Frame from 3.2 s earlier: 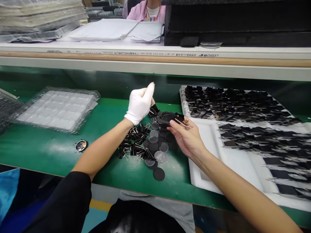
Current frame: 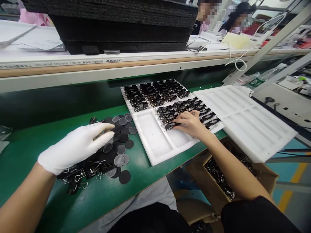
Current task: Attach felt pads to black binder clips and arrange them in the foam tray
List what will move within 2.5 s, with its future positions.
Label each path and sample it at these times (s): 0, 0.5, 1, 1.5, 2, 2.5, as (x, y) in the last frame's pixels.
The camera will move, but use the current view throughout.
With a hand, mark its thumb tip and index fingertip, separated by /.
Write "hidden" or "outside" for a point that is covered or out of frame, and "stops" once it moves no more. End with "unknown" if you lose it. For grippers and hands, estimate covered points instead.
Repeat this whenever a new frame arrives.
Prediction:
shiny round watch case: outside outside outside (62, 165) (112, 136) (119, 130)
round black felt pad: hidden hidden (126, 141) (115, 140) (115, 135) (123, 129)
left hand: (112, 135)/(114, 127) (25, 160)/(26, 160) (7, 228)/outside (81, 168)/(69, 145) (124, 139)/(120, 121) (97, 124)/(92, 126)
right hand: (173, 125)/(173, 122) (143, 137)/(143, 134) (125, 143)/(123, 138) (114, 142)/(117, 139) (125, 139)/(113, 138) (121, 131)/(121, 127)

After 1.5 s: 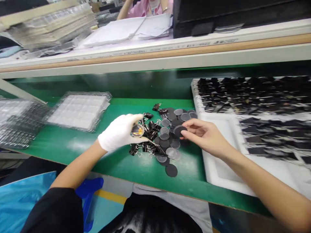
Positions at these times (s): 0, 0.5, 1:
shiny round watch case: (138, 130) (183, 126) (193, 123)
round black felt pad: (180, 131) (181, 125) (191, 123)
left hand: (144, 139)/(141, 118) (187, 133)/(190, 114) (168, 108)/(160, 109)
right hand: (180, 132)/(182, 131) (191, 134)/(182, 128) (190, 125)/(188, 120)

